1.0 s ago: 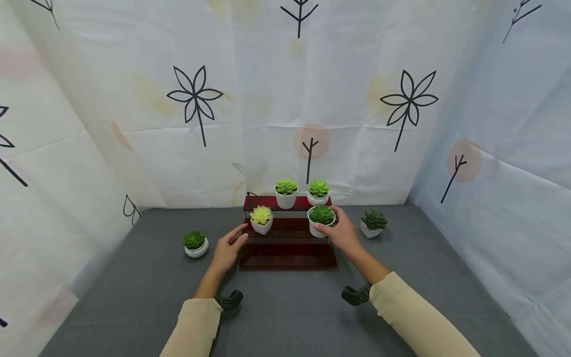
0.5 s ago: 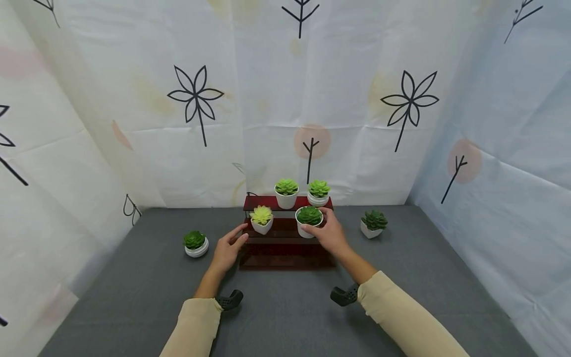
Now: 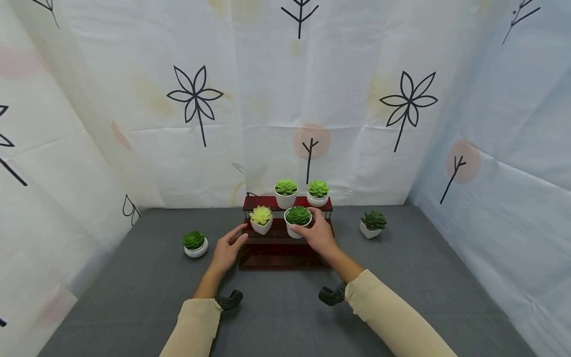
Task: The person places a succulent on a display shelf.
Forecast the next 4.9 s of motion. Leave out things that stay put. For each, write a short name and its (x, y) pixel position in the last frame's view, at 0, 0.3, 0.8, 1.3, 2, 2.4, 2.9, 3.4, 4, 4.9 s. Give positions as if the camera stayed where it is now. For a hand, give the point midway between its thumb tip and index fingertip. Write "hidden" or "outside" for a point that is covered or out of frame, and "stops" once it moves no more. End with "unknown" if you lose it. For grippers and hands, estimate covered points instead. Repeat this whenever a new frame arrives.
dark green succulent in angular white pot: (372, 224) (372, 224) (372, 224) (372, 224) (372, 224) (372, 224) (372, 224) (373, 223) (371, 223) (359, 214)
right hand: (297, 217) (294, 217) (292, 216) (306, 219) (344, 228) (365, 228) (377, 230) (377, 228) (374, 227) (364, 219)

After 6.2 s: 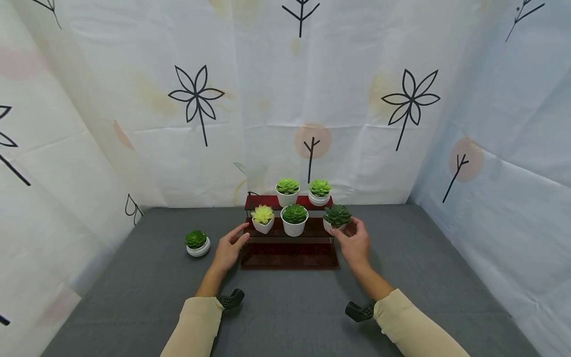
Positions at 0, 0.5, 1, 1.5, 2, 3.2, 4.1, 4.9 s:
dark green succulent in angular white pot: (336, 219) (331, 219) (326, 218) (322, 218) stops
left hand: (246, 230) (246, 230) (245, 229) (246, 230) (246, 230) (246, 230) (244, 232) (228, 235)
right hand: (340, 223) (334, 223) (329, 222) (326, 222) (324, 222) (328, 238) stops

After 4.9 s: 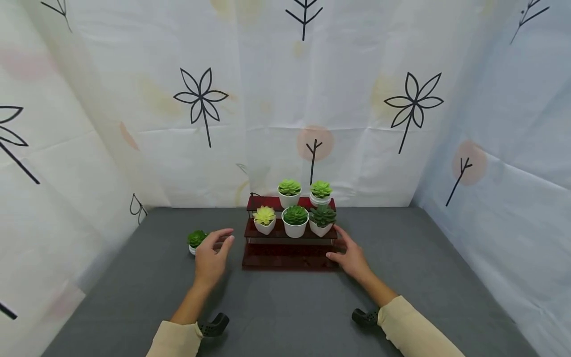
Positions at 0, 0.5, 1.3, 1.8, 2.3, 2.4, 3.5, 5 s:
small green succulent in squat ribbed white pot: (199, 243) (199, 243) (199, 243) (200, 243) (199, 242) (199, 243) (206, 214) (248, 196)
left hand: (229, 235) (203, 226) (189, 237) (195, 240) (197, 244) (197, 245) (204, 217) (248, 197)

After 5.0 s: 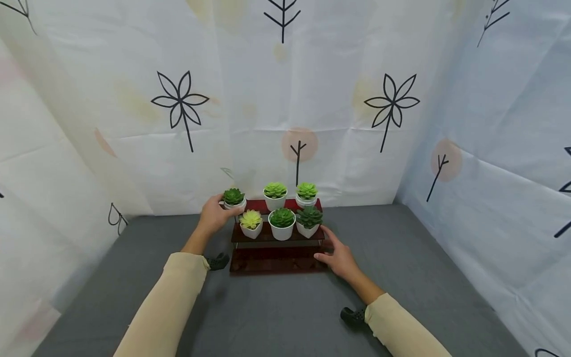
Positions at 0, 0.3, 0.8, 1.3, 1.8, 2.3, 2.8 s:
small green succulent in squat ribbed white pot: (234, 200) (235, 200) (238, 200) (242, 199) (245, 198) (250, 197) (250, 197)

